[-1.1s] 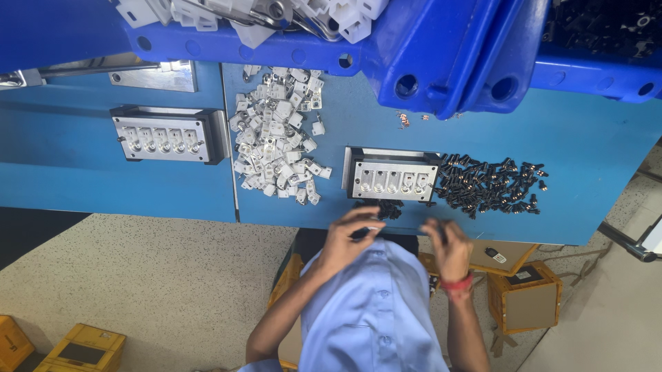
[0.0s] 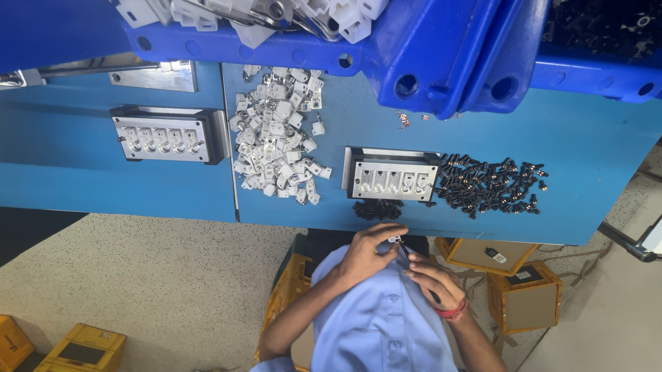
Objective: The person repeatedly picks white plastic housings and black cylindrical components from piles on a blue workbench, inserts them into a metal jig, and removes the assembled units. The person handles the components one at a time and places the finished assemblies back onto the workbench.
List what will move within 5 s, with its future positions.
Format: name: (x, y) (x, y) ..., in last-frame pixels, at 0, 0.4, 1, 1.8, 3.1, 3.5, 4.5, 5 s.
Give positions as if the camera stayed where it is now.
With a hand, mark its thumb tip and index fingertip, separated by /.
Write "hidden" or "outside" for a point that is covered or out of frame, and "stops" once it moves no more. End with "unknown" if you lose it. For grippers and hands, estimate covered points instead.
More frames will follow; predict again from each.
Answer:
white plastic housing: (394, 240) (390, 205) (394, 182) stops
white plastic housing: (325, 173) (325, 173) (356, 199) (402, 236) (380, 212) (381, 180) stops
white plastic housing: (318, 128) (318, 128) (318, 128) (318, 128) (318, 128) (318, 128) (340, 146) (396, 246)
black tweezers: (413, 259) (426, 258) (445, 224) (426, 248) (420, 256) (454, 246) (438, 250) (420, 256)
left hand: (398, 247)/(405, 229) (394, 214)/(392, 196) (337, 180)/(330, 162) (401, 244)/(405, 231) (382, 221)/(385, 204) (386, 191)/(382, 170) (333, 148)/(331, 145) (392, 243)/(388, 237)
right hand: (407, 273)/(411, 270) (419, 268)/(422, 266) (436, 217)/(439, 206) (405, 243)/(411, 237) (411, 270)/(412, 267) (449, 251)/(453, 247) (421, 241)/(421, 235) (401, 255)/(407, 248)

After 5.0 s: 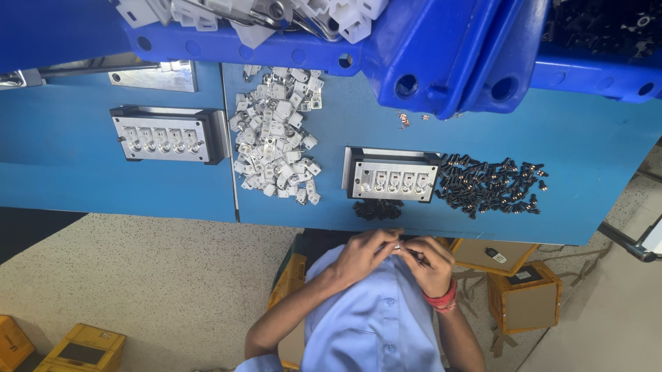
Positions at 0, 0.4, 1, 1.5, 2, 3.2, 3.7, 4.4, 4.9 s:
white plastic housing: (396, 246) (389, 241) (384, 222) (367, 179) stops
black tweezers: (420, 255) (422, 243) (416, 259) (432, 243) (465, 208) (430, 268) (442, 227) (480, 134) (469, 128)
left hand: (392, 243)/(388, 236) (397, 246)/(401, 231) (371, 233)/(386, 215) (382, 217)/(381, 197) (396, 211)/(398, 201) (413, 256)/(410, 236) (411, 233)/(411, 214) (397, 227)/(401, 215) (408, 234)/(411, 222)
right hand: (400, 255)/(407, 248) (415, 241)/(414, 235) (412, 281)/(418, 275) (427, 235)/(426, 231) (450, 194)/(454, 186) (421, 259)/(425, 252) (423, 227)/(430, 212) (460, 128)/(470, 120) (442, 124)/(460, 117)

